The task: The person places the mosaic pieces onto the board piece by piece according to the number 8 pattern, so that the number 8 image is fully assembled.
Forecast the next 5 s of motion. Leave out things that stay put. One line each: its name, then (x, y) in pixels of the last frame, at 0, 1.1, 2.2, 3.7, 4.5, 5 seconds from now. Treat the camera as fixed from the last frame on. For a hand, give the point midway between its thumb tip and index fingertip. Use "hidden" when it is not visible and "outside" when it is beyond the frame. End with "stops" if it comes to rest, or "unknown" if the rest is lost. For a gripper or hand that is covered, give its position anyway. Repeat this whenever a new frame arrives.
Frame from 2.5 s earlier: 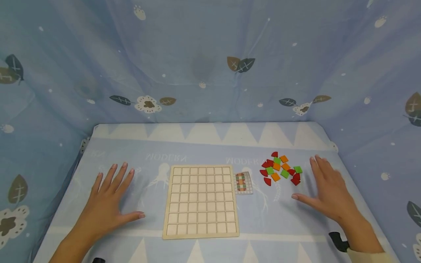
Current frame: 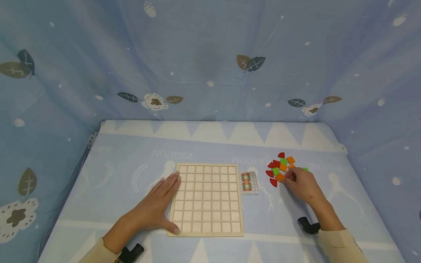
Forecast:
orange square tile: (280, 178) (239, 158) (207, 169) stops
right hand: (284, 181) (242, 159) (207, 167) (258, 166) (271, 185) (272, 187)

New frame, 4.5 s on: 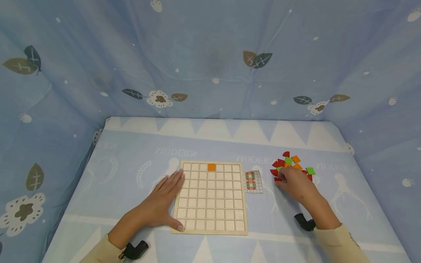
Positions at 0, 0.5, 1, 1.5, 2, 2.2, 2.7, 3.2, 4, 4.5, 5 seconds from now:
red quarter-circle tile: (277, 180) (278, 179) (283, 178) (284, 177) (267, 164) (252, 159) (224, 163) (220, 167) stops
right hand: (275, 184) (276, 185) (280, 181) (284, 179) (269, 164) (251, 158) (223, 161) (217, 164) (216, 167) (219, 165) (251, 155)

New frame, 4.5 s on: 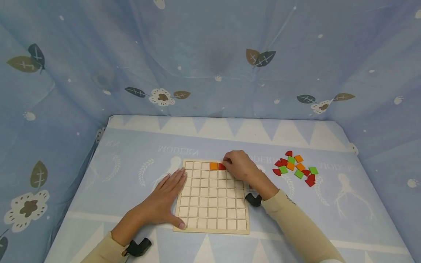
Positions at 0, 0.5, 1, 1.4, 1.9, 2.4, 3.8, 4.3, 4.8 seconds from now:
green square tile: (284, 169) (284, 169) (284, 169) (283, 169) (283, 169) (283, 170) (278, 166) (259, 162) (234, 167)
right hand: (221, 164) (253, 154) (279, 156) (282, 168) (282, 170) (282, 172) (280, 166) (260, 162) (234, 166)

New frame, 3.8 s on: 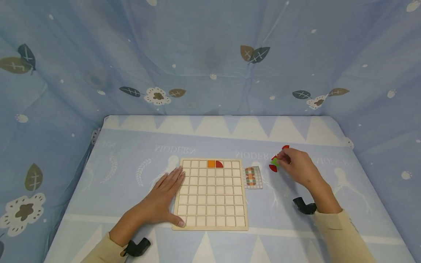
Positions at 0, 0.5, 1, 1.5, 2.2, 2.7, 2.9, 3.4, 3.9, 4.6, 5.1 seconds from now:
green square tile: (275, 162) (256, 159) (232, 165) (219, 172) stops
right hand: (277, 162) (257, 159) (231, 164) (218, 169) (218, 171) (220, 172) (223, 170) (239, 158) (265, 153) (289, 160) (295, 166)

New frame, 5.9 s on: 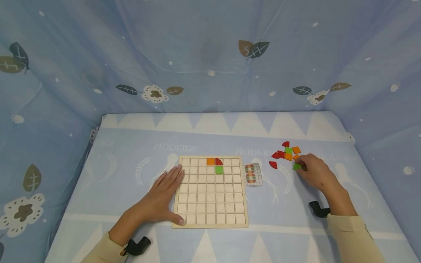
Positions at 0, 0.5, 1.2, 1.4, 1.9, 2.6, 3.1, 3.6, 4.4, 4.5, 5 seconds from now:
red quarter-circle tile: (274, 164) (274, 164) (274, 164) (273, 164) (272, 164) (277, 165) (270, 163) (244, 166) (219, 178) stops
right hand: (295, 169) (295, 169) (278, 164) (271, 165) (269, 167) (276, 166) (271, 164) (245, 168) (219, 176) stops

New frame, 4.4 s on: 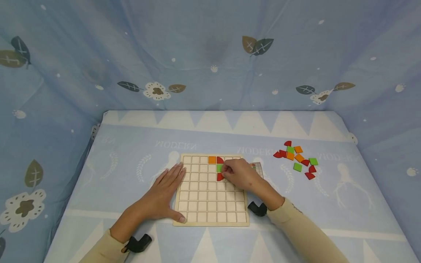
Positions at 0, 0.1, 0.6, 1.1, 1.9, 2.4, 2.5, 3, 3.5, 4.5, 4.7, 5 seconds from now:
orange square tile: (300, 159) (300, 159) (300, 159) (300, 159) (300, 159) (300, 159) (300, 159) (299, 157) (299, 157) (277, 152) (257, 155) (232, 162)
right hand: (220, 175) (221, 175) (221, 175) (248, 169) (307, 170) (307, 165) (306, 165) (299, 160) (299, 161) (277, 154) (257, 156) (232, 163)

